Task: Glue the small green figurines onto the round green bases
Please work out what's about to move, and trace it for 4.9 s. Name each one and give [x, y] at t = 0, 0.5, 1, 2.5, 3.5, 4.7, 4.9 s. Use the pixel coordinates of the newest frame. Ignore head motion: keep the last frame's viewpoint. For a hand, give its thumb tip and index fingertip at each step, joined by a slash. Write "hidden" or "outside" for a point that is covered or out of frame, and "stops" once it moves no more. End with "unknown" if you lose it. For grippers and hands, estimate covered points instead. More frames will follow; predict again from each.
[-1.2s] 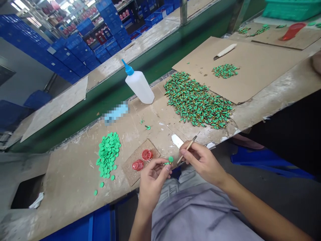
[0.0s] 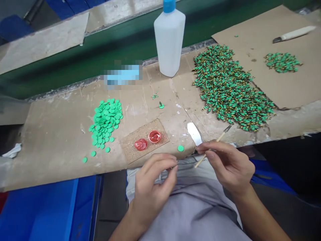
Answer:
thin wooden glue applicator stick: [213, 147] [217, 134] [215, 135] [213, 135] [206, 147] [192, 150] [191, 151]
small green and gold figurine: [177, 154] [181, 147] hidden hidden hidden hidden hidden
left hand: [173, 167]/[179, 167] [179, 149]/[185, 147] [178, 150]/[184, 147] [178, 150]/[184, 149] [179, 151]/[185, 149] [179, 151]/[185, 151] [179, 151]/[185, 153]
right hand: [204, 153]/[202, 146] [208, 145]/[202, 139] [206, 146]/[201, 140] [207, 143]/[203, 139] [196, 147]/[193, 150] [184, 149]/[182, 156] [183, 149]/[181, 157]

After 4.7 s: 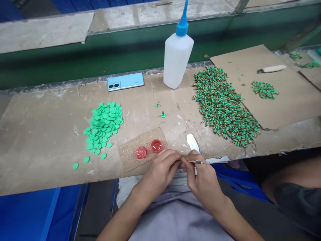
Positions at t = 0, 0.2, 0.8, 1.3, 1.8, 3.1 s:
thin wooden glue applicator stick: [193, 161] [193, 163] [194, 163] [205, 157] [214, 157] [213, 152]
left hand: [180, 161]/[185, 162] [179, 162]/[185, 164] [180, 162]/[185, 165] [179, 162]/[183, 162] [179, 162]/[185, 161] [186, 173]/[178, 172]
right hand: [186, 160]/[184, 167] [185, 160]/[183, 168] [185, 163]/[184, 171] [196, 159]/[196, 164] [205, 158]/[206, 159] [200, 156]/[200, 158]

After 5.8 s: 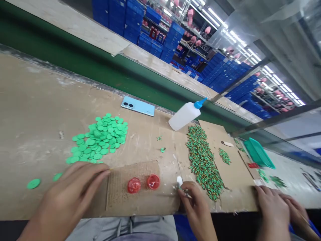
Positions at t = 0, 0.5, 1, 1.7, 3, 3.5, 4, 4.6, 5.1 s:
thin wooden glue applicator stick: [185, 193] [175, 184] [226, 194] hidden [208, 193] [187, 180] [180, 180] [171, 179] [185, 179]
small green and gold figurine: [108, 170] [131, 145] [145, 129] stops
left hand: [99, 174]/[109, 170] [148, 131]/[149, 134] [189, 159]/[190, 162] [195, 163]/[195, 160] [148, 212]/[157, 210] [145, 209]/[153, 207] [146, 208]/[154, 206] [145, 208]/[154, 205] [144, 210]/[155, 207]
right hand: [181, 190]/[180, 194] [176, 179]/[172, 181] [215, 184]/[208, 181] [229, 216]/[215, 209] [199, 196]/[187, 190] [178, 181]/[171, 184] unknown

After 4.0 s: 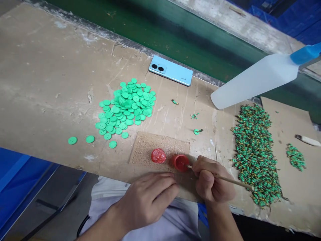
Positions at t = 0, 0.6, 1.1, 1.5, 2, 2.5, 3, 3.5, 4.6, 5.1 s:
thin wooden glue applicator stick: [223, 175] [209, 170] [232, 177] [235, 177] [234, 177] [265, 190] [246, 192] [242, 189] [234, 190] [304, 220]
left hand: [170, 189]/[179, 190] [169, 189]/[179, 189] [168, 190]/[180, 191] [168, 188]/[180, 189] [170, 188]/[180, 187] [173, 194]/[185, 195] [192, 193]/[202, 194] [192, 193]/[201, 194] [191, 194]/[199, 190] [195, 192]/[201, 189]

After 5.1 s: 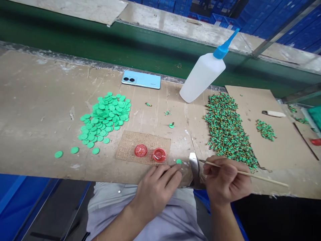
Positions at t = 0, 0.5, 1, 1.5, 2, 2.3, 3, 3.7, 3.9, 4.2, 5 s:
thin wooden glue applicator stick: [242, 173] [205, 159] [178, 148] [173, 148] [179, 150] [188, 149] [222, 152] [209, 163] [208, 163] [206, 163] [203, 160]

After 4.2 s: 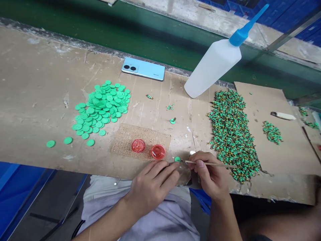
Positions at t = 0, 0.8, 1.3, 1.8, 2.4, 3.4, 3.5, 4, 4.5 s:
thin wooden glue applicator stick: [207, 163] [204, 160] [224, 167] [203, 166] [191, 167] [190, 166] stops
round green base: [177, 159] [177, 159] [177, 159] [177, 159] [178, 169] [180, 168] stops
left hand: [173, 176]/[177, 173] [171, 177]/[177, 173] [171, 174]/[178, 171] [165, 180]/[179, 181] [166, 175]/[178, 175] [176, 172]/[180, 169] [176, 172]/[181, 169] [177, 173]/[185, 171] [177, 173]/[187, 172]
right hand: [197, 161]/[191, 165] [203, 159]/[195, 165] [210, 164]/[204, 167] [187, 167]/[187, 158] [180, 173]/[180, 168] [183, 173]/[182, 167] [183, 173]/[182, 167] [183, 173]/[183, 168] [191, 175]/[185, 164]

